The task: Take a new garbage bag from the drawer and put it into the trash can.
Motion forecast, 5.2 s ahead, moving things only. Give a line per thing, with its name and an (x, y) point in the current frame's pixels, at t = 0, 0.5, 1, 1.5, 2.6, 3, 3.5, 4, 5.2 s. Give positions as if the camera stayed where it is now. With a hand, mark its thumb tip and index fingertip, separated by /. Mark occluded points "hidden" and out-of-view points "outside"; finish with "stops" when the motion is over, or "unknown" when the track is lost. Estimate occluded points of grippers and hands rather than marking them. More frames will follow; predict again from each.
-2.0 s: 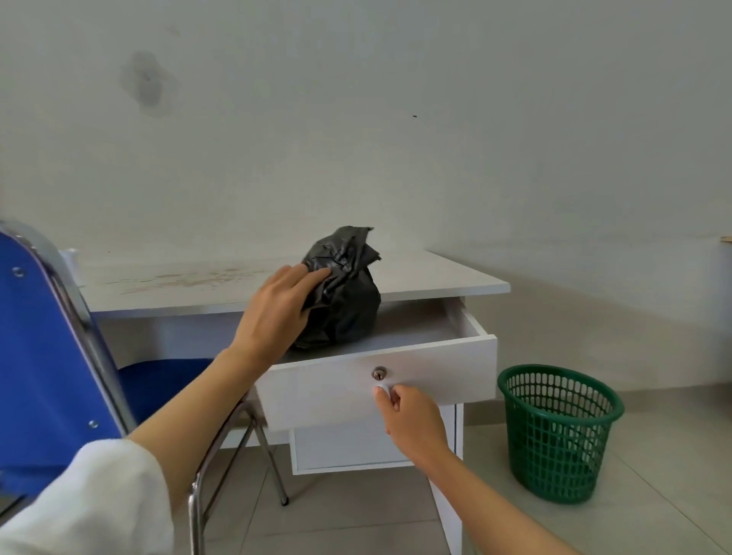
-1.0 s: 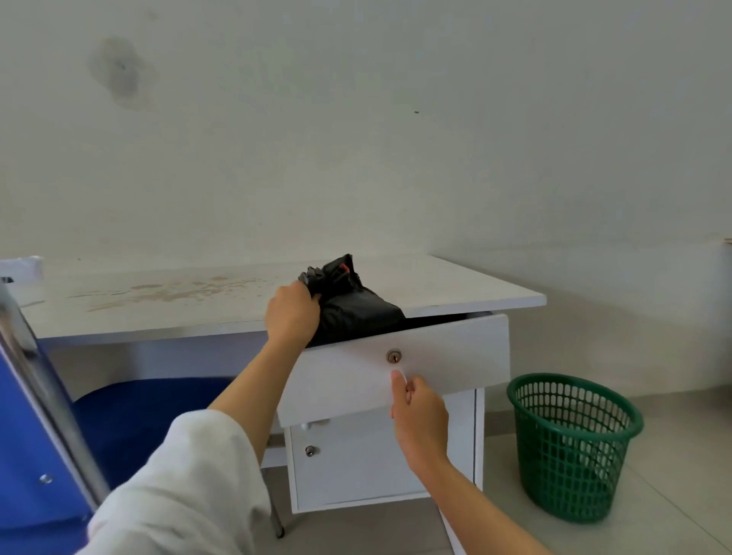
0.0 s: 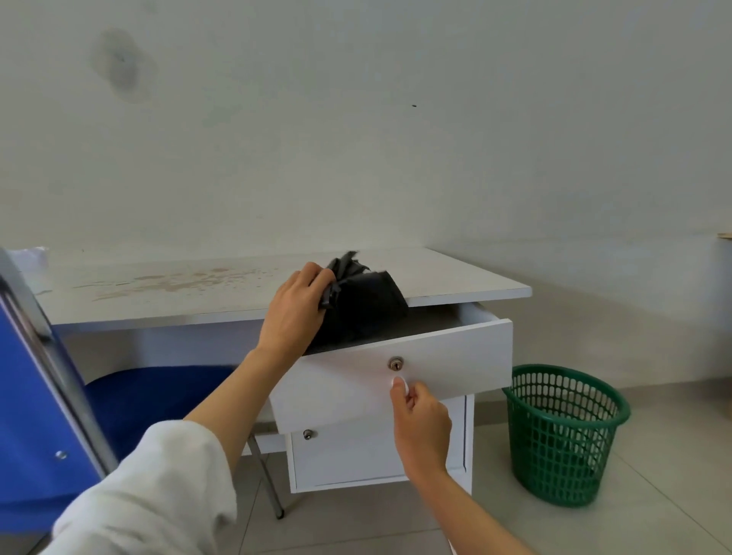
black plastic garbage bag: (357, 301) (366, 301) (373, 309) (305, 240) (321, 284) (324, 286) (421, 294) (473, 254) (557, 218)
white desk drawer with lock: (395, 373) (395, 373) (395, 373) (394, 372) (384, 362) (380, 336) (339, 341) (339, 341) hidden
left hand: (315, 301)/(327, 287) (324, 286)/(341, 270) (324, 328)/(341, 299) (242, 243)/(241, 209) (313, 268)/(312, 270) (326, 281)/(322, 270) (412, 290)/(410, 273) (469, 261)/(460, 228) (564, 201)/(547, 204)
right hand: (401, 378)/(402, 409) (401, 377)/(404, 408) (401, 377)/(404, 409) (403, 376)/(399, 404) (388, 360)/(384, 382) (380, 333)/(380, 343) (455, 296)/(437, 298) (504, 227)/(471, 238) (554, 204)/(544, 229)

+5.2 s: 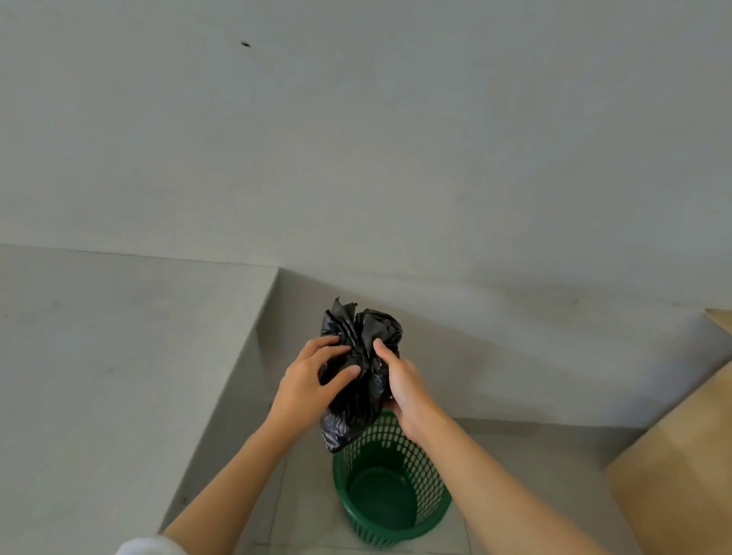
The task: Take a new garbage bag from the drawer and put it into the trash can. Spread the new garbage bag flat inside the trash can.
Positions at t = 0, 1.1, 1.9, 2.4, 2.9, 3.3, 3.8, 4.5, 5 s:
black plastic garbage bag: (360, 368) (390, 473) (382, 493) (414, 485) (405, 490) (405, 475) (404, 490) (412, 489) (415, 501)
left hand: (359, 364)/(353, 342) (381, 474)/(375, 453) (374, 472)/(376, 482) (382, 468)/(373, 445) (400, 455)/(413, 462) (370, 454)/(376, 457) (356, 460)/(354, 459) (401, 456)/(389, 431) (427, 495)/(422, 497)
right hand: (370, 338)/(368, 349) (400, 461)/(398, 451) (384, 474)/(384, 468) (422, 460)/(427, 450) (403, 473)/(403, 465) (442, 453)/(445, 449) (445, 490)/(442, 481) (445, 481)/(436, 483) (429, 487)/(427, 493)

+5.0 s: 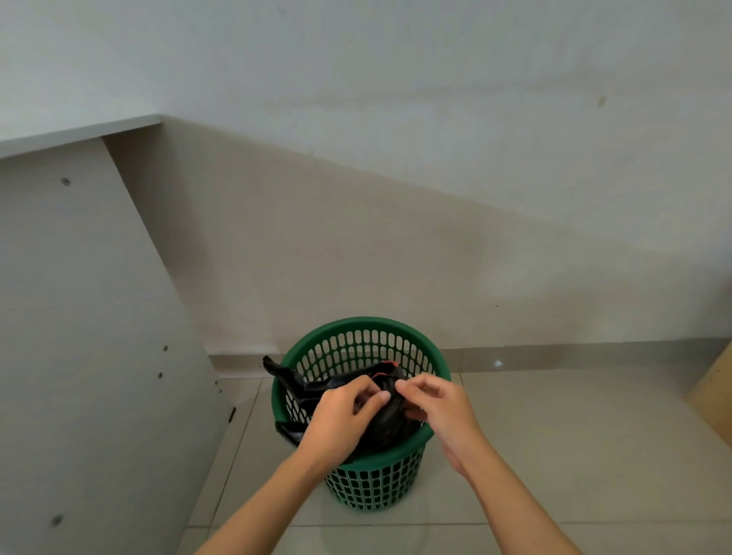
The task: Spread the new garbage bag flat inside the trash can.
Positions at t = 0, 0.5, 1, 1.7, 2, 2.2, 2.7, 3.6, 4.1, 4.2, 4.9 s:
black plastic garbage bag: (372, 406) (350, 409) (350, 434) (344, 410) (323, 407) (297, 396) (345, 394) (335, 393) (333, 398) (330, 399) (336, 386)
left hand: (391, 393)/(385, 398) (318, 384)/(330, 387) (217, 447)/(220, 449) (305, 457)/(306, 444) (253, 452)/(251, 449) (308, 437)/(293, 441) (328, 430)/(279, 427) (273, 424)/(250, 419) (289, 425)/(255, 408) (275, 417)/(236, 412) (306, 435)/(267, 438)
right hand: (396, 382)/(393, 393) (413, 382)/(400, 386) (481, 432)/(467, 416) (439, 418)/(440, 409) (411, 428)/(412, 418) (372, 430)/(376, 428) (434, 461)/(433, 452) (424, 441)/(422, 443) (401, 402)/(420, 396) (400, 401)/(411, 400) (425, 415)/(423, 422)

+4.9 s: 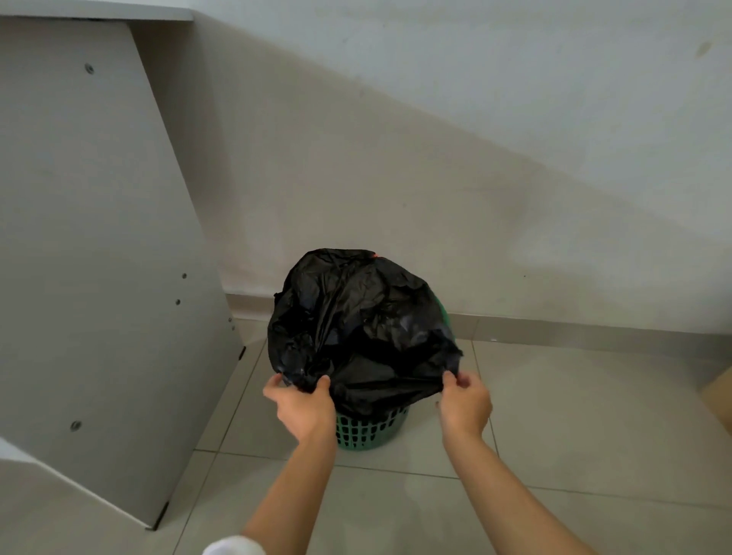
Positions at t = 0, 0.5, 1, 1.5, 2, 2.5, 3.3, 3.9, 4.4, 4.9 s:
black plastic garbage bag: (360, 332) (352, 347) (353, 340) (359, 344) (364, 350) (358, 354) (361, 350) (358, 365) (381, 355) (379, 361)
left hand: (326, 376)/(286, 374) (276, 358)/(260, 344) (269, 362)/(252, 346) (298, 364)/(265, 367) (340, 415)/(335, 406) (281, 410)/(274, 399) (323, 382)/(281, 367) (320, 382)/(297, 358) (310, 371)/(281, 353) (333, 389)/(318, 383)
right hand: (448, 372)/(445, 378) (430, 390)/(445, 373) (455, 321)/(452, 335) (455, 418)/(457, 409) (439, 387)/(439, 385) (453, 418)/(444, 406) (415, 372)/(423, 391) (435, 356)/(438, 353) (498, 418)/(489, 410) (447, 366)/(466, 354)

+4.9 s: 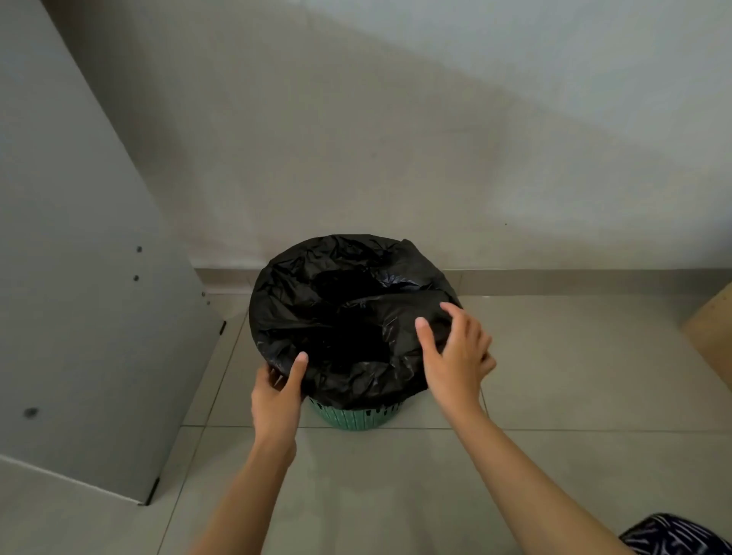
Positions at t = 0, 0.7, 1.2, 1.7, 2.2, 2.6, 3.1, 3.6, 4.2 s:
black plastic garbage bag: (352, 320) (352, 331) (352, 320) (351, 310) (372, 328) (374, 329) (414, 378) (394, 359) (367, 354)
green mesh trash can: (356, 334) (356, 334) (356, 334) (350, 313) (367, 334) (363, 335) (401, 383) (383, 361) (358, 357)
left hand: (304, 352)/(291, 348) (279, 376)/(290, 384) (346, 353)/(327, 373) (314, 373)/(291, 370) (289, 356)/(268, 338) (330, 372)/(267, 347) (315, 385)/(286, 338) (289, 354)/(268, 307) (273, 362)/(244, 319)
right hand: (422, 319)/(442, 306) (454, 351)/(447, 348) (411, 344)/(415, 353) (384, 372)/(389, 383) (349, 381)/(356, 352) (360, 399)/(377, 392) (361, 373)/(366, 369) (378, 329)/(383, 313) (306, 373)/(322, 358)

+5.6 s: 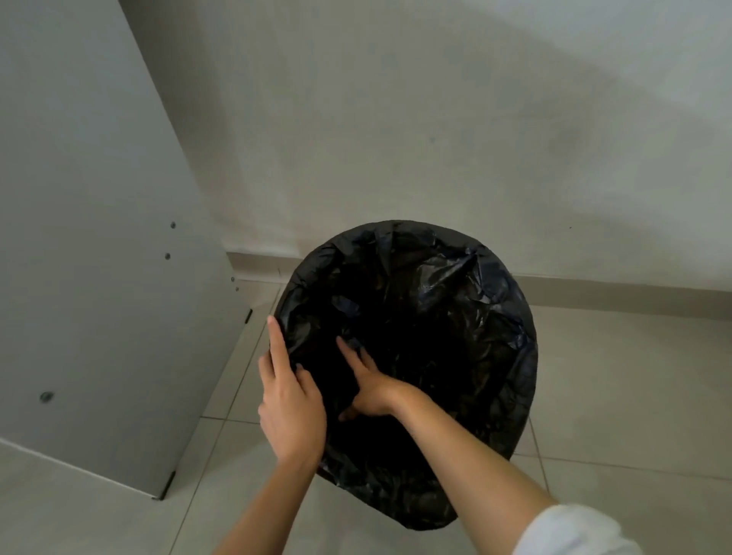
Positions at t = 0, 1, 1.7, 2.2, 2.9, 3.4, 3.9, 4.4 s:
black plastic garbage bag: (406, 364) (388, 336) (373, 283) (381, 283) (379, 287) (380, 284) stops
green mesh trash can: (406, 368) (388, 340) (371, 301) (378, 302) stops
left hand: (299, 365)/(268, 317) (292, 347)/(260, 305) (347, 321)/(280, 303) (345, 369)/(336, 364) (384, 345)/(389, 351) (401, 358)/(406, 362) (405, 361)/(398, 352) (398, 366)/(402, 359)
right hand: (338, 418)/(337, 339) (390, 347)/(402, 317) (443, 321)/(458, 292) (399, 347)/(417, 337) (411, 367)/(398, 365) (402, 368)/(397, 374) (401, 357)/(399, 366) (380, 348)/(408, 361)

